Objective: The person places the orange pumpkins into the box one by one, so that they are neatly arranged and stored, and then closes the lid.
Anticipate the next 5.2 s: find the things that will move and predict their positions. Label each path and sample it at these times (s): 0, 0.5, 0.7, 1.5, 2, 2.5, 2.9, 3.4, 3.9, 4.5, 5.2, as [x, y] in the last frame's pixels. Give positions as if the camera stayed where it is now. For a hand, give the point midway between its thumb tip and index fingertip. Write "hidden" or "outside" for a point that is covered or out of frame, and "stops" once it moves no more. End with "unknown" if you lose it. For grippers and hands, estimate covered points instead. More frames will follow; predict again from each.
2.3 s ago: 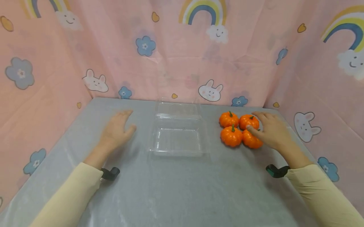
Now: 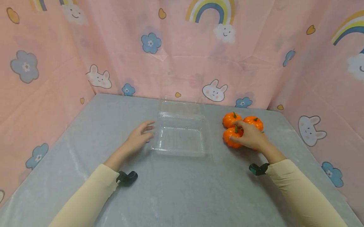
small orange pumpkin: [233, 137] [233, 133] [231, 129] [214, 124] [203, 129] [196, 134] [194, 139] [193, 141] stops
right hand: [236, 132] [236, 126] [234, 123] [216, 120] [204, 124] [198, 130] [196, 135] [195, 137] [195, 138] [196, 134] [214, 123]

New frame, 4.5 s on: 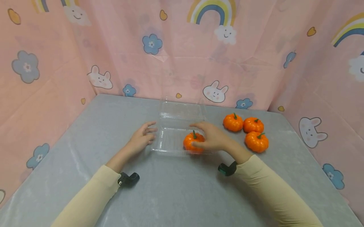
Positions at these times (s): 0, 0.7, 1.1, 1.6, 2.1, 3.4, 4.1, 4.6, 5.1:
small orange pumpkin: [257, 142] [257, 142] [257, 142] [257, 142] [257, 142] [257, 142] [254, 137] [245, 130] [233, 124]
right hand: [196, 135] [214, 124] [230, 122] [245, 124] [254, 131] [258, 137] [254, 132] [245, 125] [234, 120]

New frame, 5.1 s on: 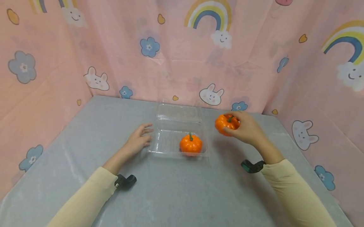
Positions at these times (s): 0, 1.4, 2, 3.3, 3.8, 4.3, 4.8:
small orange pumpkin: [227, 125] [182, 123] [171, 133] [166, 142] stops
right hand: [229, 122] [184, 122] [172, 132] [168, 142] [168, 142] [168, 137] [176, 128]

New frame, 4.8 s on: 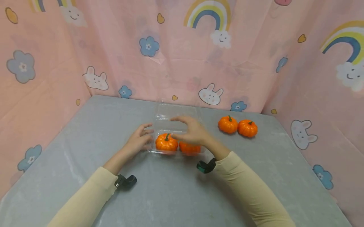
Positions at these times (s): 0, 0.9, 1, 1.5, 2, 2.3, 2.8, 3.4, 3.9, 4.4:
right hand: [176, 128] [215, 112] [220, 111] [240, 110] [255, 113] [256, 116] [256, 121] [255, 124] [257, 123] [256, 120]

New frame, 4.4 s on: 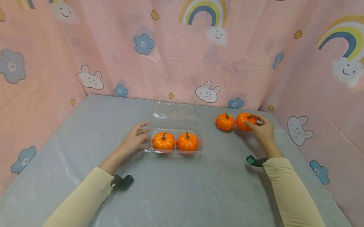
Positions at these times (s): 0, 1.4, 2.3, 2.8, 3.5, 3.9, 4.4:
small orange pumpkin: [246, 122] [209, 108] [181, 111] [171, 117] [167, 122] [165, 122] [163, 122]
right hand: [253, 118] [216, 105] [185, 110] [176, 118] [171, 123] stops

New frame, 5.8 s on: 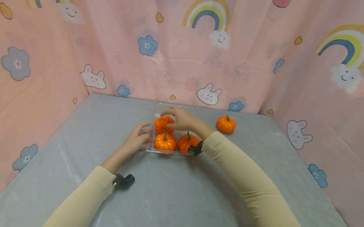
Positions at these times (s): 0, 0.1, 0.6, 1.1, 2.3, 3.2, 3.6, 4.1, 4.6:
right hand: [169, 122] [170, 121] [179, 116] [193, 110] [227, 107] [235, 117] [234, 120] stops

